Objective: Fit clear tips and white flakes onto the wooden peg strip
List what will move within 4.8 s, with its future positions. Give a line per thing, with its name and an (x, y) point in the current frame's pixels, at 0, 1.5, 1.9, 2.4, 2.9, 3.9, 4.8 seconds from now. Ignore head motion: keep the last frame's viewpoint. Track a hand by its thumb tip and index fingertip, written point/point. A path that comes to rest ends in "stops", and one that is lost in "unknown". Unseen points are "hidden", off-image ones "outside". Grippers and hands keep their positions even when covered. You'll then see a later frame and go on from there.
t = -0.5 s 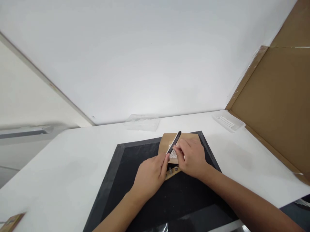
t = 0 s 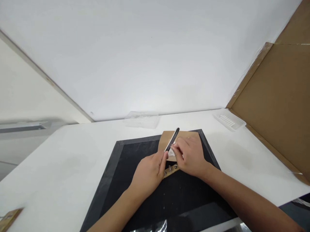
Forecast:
black nail file: (171, 140) (172, 142) (172, 142) (170, 147) (168, 148) (168, 148) (146, 139)
clear nail tip: (172, 145) (172, 144) (179, 142) (180, 140) (174, 145) (176, 139) (173, 149)
left hand: (166, 153)/(164, 164) (164, 155)/(161, 163) (161, 152)/(162, 148) (165, 153)/(169, 153) (165, 154)/(171, 156) (165, 152)/(170, 154) (145, 141)/(142, 137)
right hand: (174, 143)/(178, 150) (174, 145)/(177, 152) (182, 143)/(182, 148) (181, 141)/(182, 146) (177, 143)/(179, 150) (176, 142)/(180, 149) (176, 147)/(179, 153)

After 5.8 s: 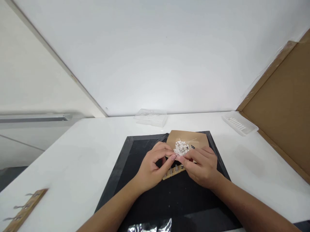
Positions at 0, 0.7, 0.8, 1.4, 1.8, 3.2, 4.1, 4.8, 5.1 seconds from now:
clear nail tip: (176, 156) (179, 160) (180, 161) (180, 162) (181, 162) (185, 168) (183, 163) stops
left hand: (174, 155)/(178, 158) (177, 159)/(179, 162) (178, 160)/(179, 163) (179, 163)/(179, 167) (181, 163)/(180, 167) (178, 171)/(183, 171) (176, 166)/(183, 164) (178, 167)/(185, 165) (177, 165)/(179, 164)
right hand: (182, 156)/(181, 163) (183, 160)/(185, 168) (182, 160)/(186, 167) (178, 163)/(180, 157) (179, 165)/(181, 160) (183, 183)/(182, 173) (182, 166)/(180, 165) (185, 163)/(185, 166) (187, 161)/(186, 165)

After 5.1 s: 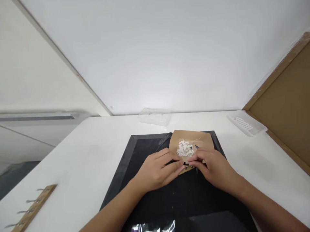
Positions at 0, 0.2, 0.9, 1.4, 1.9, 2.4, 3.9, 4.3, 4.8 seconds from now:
left hand: (181, 166)/(183, 165) (180, 168)/(182, 165) (184, 173)/(182, 170) (185, 172)/(183, 171) (183, 170)/(184, 170) (184, 170)/(187, 168) (186, 168)/(182, 173) (186, 168)/(185, 171) (179, 159)/(181, 161)

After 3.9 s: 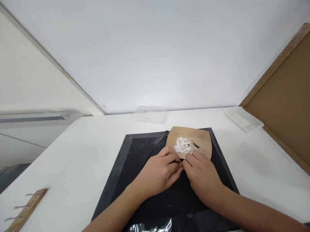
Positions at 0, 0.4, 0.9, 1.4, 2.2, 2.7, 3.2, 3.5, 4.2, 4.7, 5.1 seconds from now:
left hand: (182, 167)/(178, 172) (182, 167)/(181, 170) (175, 158)/(177, 160) (179, 169)/(180, 166) (181, 169)/(180, 166) (181, 169)/(178, 167) stops
right hand: (185, 164)/(184, 169) (187, 164)/(186, 170) (186, 166)/(188, 168) (190, 163)/(189, 166) (191, 164)/(186, 166) (187, 165)/(183, 168) (187, 164)/(185, 169) (183, 166)/(184, 167) (182, 168)/(181, 163) stops

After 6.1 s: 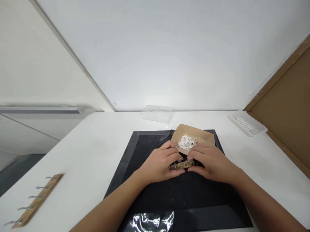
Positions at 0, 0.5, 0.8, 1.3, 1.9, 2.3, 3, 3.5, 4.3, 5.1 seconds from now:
clear nail tip: hidden (196, 167) (196, 167) (196, 167) (196, 167) (197, 166) (192, 172) (189, 166) (188, 165) (191, 153)
left hand: (184, 169)/(181, 162) (184, 169)/(182, 160) (181, 161)/(178, 157) (173, 156)/(175, 154) (173, 160)/(176, 156) (173, 161)/(176, 155) (176, 154)/(178, 157) (185, 164)/(190, 164) (184, 161)/(185, 161) (178, 150)/(176, 147)
right hand: (189, 168)/(191, 165) (204, 169)/(207, 170) (205, 178)/(204, 177) (200, 172)/(202, 170) (198, 171)/(200, 170) (202, 168)/(201, 169) (200, 175)/(200, 177) (194, 169)/(194, 168) (190, 163)/(190, 159) (191, 152)/(195, 158)

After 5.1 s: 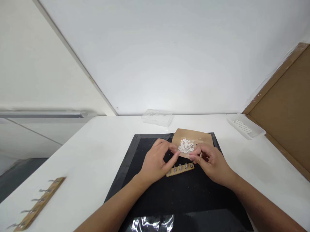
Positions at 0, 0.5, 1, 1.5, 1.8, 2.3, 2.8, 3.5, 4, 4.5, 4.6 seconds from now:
black nail file: (166, 138) (162, 142) (155, 131) (181, 143) (184, 149) (182, 147) (181, 147) (182, 145) stops
clear nail tip: (190, 156) (195, 146) (198, 143) (196, 145) (196, 142) (192, 143) (190, 141) (189, 140) (187, 142) (184, 146) (189, 139)
left hand: (178, 152)/(176, 150) (160, 146)/(158, 146) (153, 136)/(150, 136) (175, 147)/(178, 143) (180, 152)/(184, 148) (179, 150)/(182, 149) stops
right hand: (191, 155)/(194, 161) (199, 147)/(200, 152) (201, 143)/(202, 149) (198, 146)/(199, 151) (200, 144)/(199, 149) (193, 143)/(193, 149) (192, 142)/(194, 148) (190, 142)/(191, 148) (190, 142)/(191, 148) (187, 143)/(190, 149) (190, 142)/(191, 147)

